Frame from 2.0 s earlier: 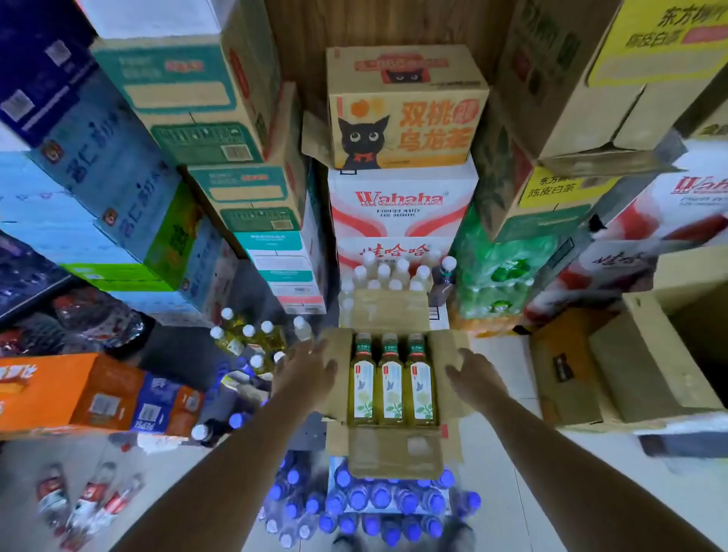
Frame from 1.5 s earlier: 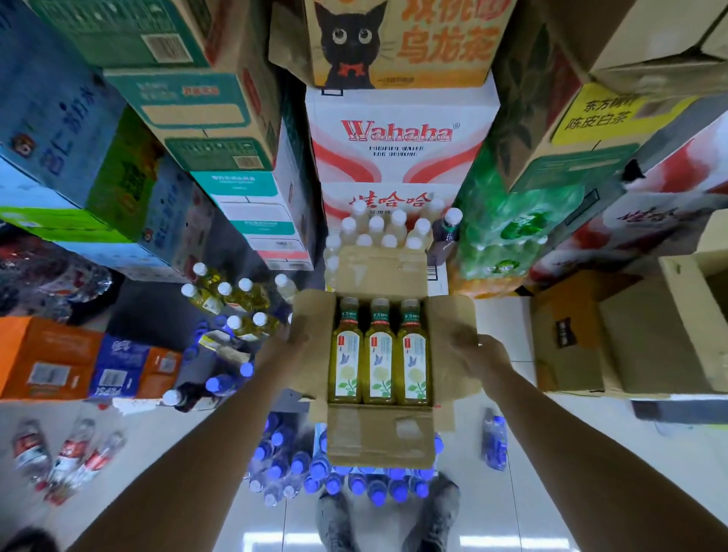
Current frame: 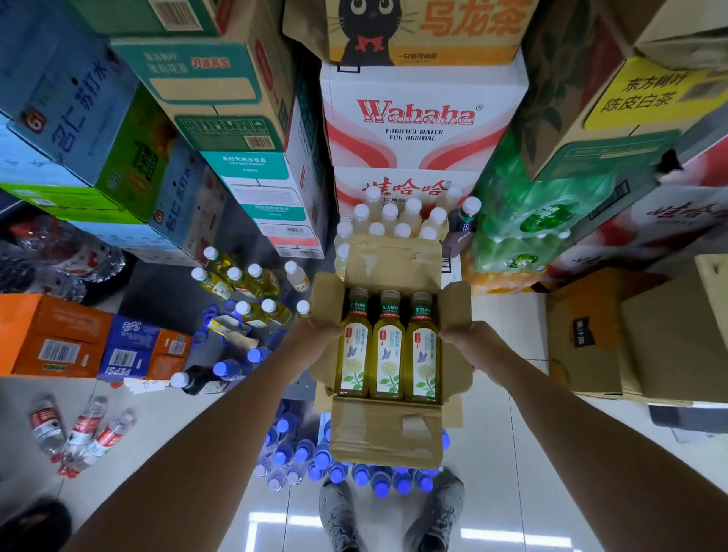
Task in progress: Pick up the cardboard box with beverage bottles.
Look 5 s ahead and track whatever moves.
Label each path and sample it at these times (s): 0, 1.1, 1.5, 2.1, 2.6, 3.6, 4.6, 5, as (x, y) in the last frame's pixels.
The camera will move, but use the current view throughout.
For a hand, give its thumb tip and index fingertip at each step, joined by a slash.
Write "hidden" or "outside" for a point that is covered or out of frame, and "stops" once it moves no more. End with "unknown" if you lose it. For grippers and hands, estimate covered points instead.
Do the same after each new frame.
open cardboard box: (389, 362) (386, 374) (367, 412) outside hidden hidden hidden hidden
yellow tea bottle with white label: (389, 353) (383, 364) (364, 401) outside hidden hidden hidden hidden
yellow tea bottle with white label: (423, 355) (419, 366) (405, 400) outside hidden hidden hidden hidden
yellow tea bottle with white label: (355, 349) (349, 362) (322, 405) outside hidden hidden hidden hidden
left hand: (344, 327)/(328, 323) (331, 355)/(327, 341) (302, 400)/(299, 393) outside unknown
right hand: (438, 333)/(446, 340) (441, 354)/(447, 348) (424, 387)/(432, 377) outside unknown

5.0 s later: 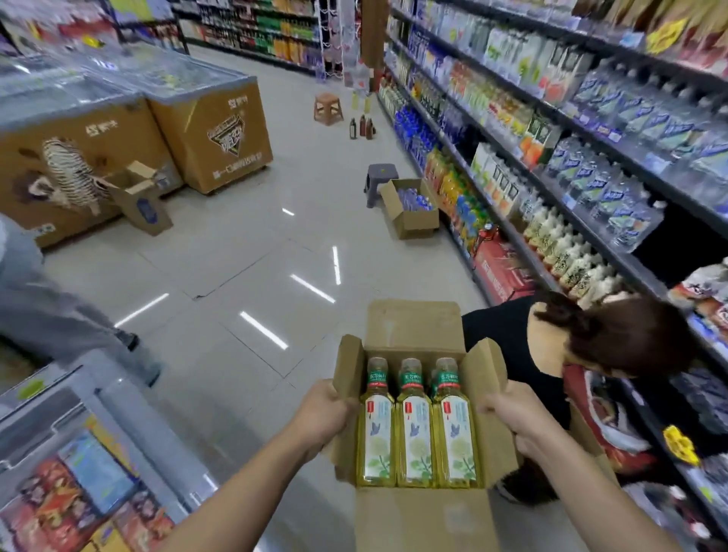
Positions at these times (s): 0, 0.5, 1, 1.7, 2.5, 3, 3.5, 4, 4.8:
open cardboard box: (419, 435) (366, 296) (310, 202) (306, 115) (313, 68) (315, 48) (322, 35) (331, 27) (357, 26)
yellow tea bottle with white label: (415, 431) (362, 297) (309, 205) (305, 119) (313, 71) (314, 51) (322, 38) (331, 29) (358, 29)
yellow tea bottle with white label: (455, 431) (389, 291) (330, 206) (319, 122) (324, 75) (324, 54) (329, 41) (338, 33) (362, 34)
yellow tea bottle with white label: (378, 430) (336, 302) (288, 204) (290, 116) (302, 68) (306, 48) (314, 35) (325, 26) (354, 24)
left hand: (360, 403)/(364, 403) (322, 274)/(324, 277) (276, 176)/(277, 176) (285, 89)/(285, 92) (299, 52)/(299, 52) (303, 33)/(303, 34) (312, 21)/(312, 22) (324, 16)/(324, 17) (354, 16)/(354, 14)
right hand: (477, 407)/(477, 393) (398, 263)/(397, 260) (336, 177)/(337, 177) (323, 99)/(323, 98) (326, 58)/(326, 56) (326, 40)/(325, 40) (332, 27)/(332, 30) (340, 20)/(340, 18) (364, 22)/(364, 22)

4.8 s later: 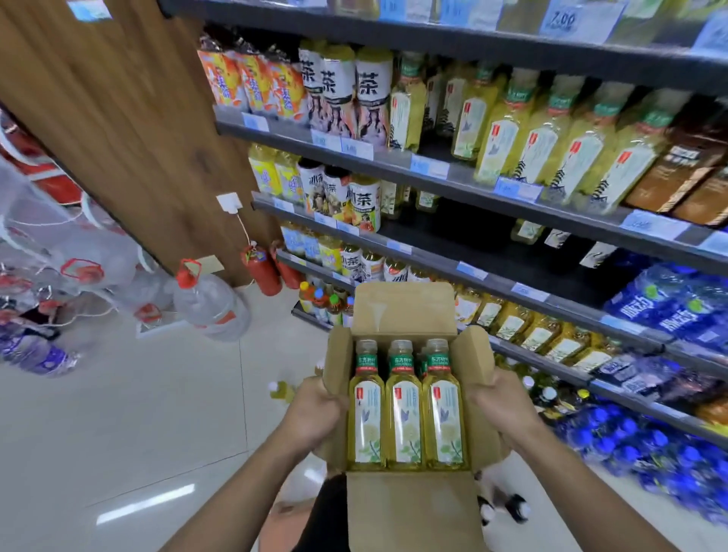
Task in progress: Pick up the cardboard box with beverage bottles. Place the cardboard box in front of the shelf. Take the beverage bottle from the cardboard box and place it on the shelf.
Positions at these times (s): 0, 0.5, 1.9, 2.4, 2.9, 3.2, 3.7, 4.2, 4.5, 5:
open cardboard box: (407, 419) (394, 329) (393, 377) (396, 374) (391, 381) stops
yellow tea bottle with white label: (405, 413) (396, 355) (391, 392) (395, 387) (395, 389) (395, 389) (395, 389) (395, 389) (394, 388) (397, 382)
yellow tea bottle with white label: (444, 413) (423, 357) (407, 395) stops
yellow tea bottle with white label: (366, 413) (369, 325) (380, 373) (383, 369) (377, 377) stops
left hand: (350, 398)/(359, 401) (355, 320)/(362, 323) (369, 371)/(370, 375) (375, 362)/(376, 360) (379, 364)/(387, 360) (389, 357)/(393, 354) (379, 366)/(383, 363) (383, 360)/(384, 362) (386, 362)/(387, 361) (389, 364)/(392, 366)
right hand: (465, 393)/(462, 391) (442, 344)/(441, 343) (421, 392)/(420, 393) (425, 384)/(427, 387) (416, 378)/(415, 370) (407, 368)/(405, 365) (400, 369)/(406, 372) (399, 365)/(403, 370) (400, 365)/(403, 366) (402, 360)/(411, 366)

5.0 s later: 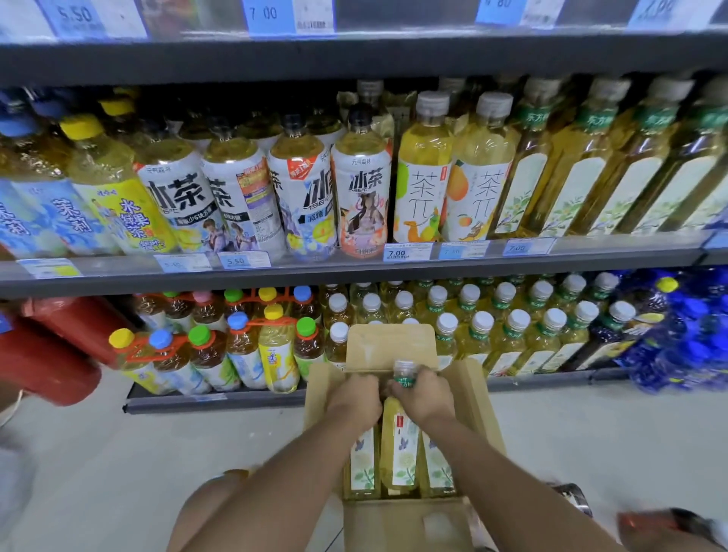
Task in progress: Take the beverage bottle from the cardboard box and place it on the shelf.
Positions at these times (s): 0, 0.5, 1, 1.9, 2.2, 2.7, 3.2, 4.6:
yellow tea bottle with white label: (400, 432) (407, 383) (364, 369) (369, 293) outside outside outside outside
yellow tea bottle with white label: (438, 455) (438, 455) (435, 448) (466, 340) hidden hidden outside outside
left hand: (368, 403)/(373, 404) (424, 396)/(393, 342) (381, 377)/(356, 346) (392, 308)/(366, 250) outside outside outside outside
right hand: (390, 381)/(410, 383) (395, 339)/(418, 344) (421, 394)/(422, 393) (435, 290)/(447, 271) outside outside outside outside

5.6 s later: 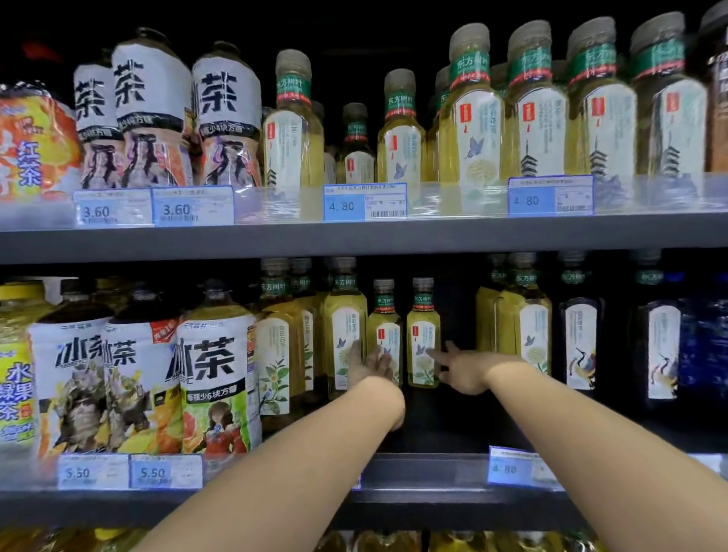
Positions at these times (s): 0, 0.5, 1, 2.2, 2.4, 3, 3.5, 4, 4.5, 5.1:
yellow tea bottle with white label: (384, 336) (383, 333) (380, 332) (378, 326) stops
yellow tea bottle with white label: (423, 337) (415, 334) (409, 332) (407, 325) stops
left hand: (391, 401)/(387, 362) (384, 399)/(380, 362) (381, 400)/(373, 374) (344, 410)/(377, 378) (353, 416)/(372, 380) (318, 428)/(361, 386) (399, 413)/(389, 413) outside outside outside
right hand: (445, 374)/(428, 344) (411, 347)/(415, 341) (413, 348)/(418, 346) (413, 381)/(383, 354) (361, 349)/(365, 341) (351, 355)/(348, 350) (448, 377)/(432, 363) outside outside outside

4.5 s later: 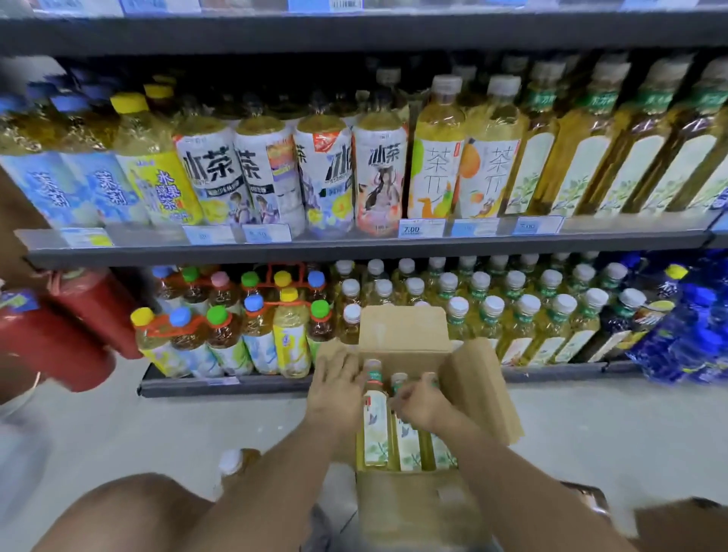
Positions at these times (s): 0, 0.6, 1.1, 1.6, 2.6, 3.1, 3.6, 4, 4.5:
yellow tea bottle with white label: (375, 419) (373, 419) (378, 410) (372, 398) (396, 302) outside outside outside outside
yellow tea bottle with white label: (439, 438) (439, 438) (439, 438) (435, 425) (476, 304) outside outside outside outside
left hand: (364, 393)/(364, 362) (355, 398)/(356, 375) (395, 359)/(377, 364) (384, 348)/(363, 358) (426, 237)/(400, 229) outside outside outside outside
right hand: (392, 401)/(400, 411) (363, 418)/(375, 420) (407, 419)/(397, 411) (419, 387)/(433, 382) (453, 258)/(475, 249) outside outside outside outside

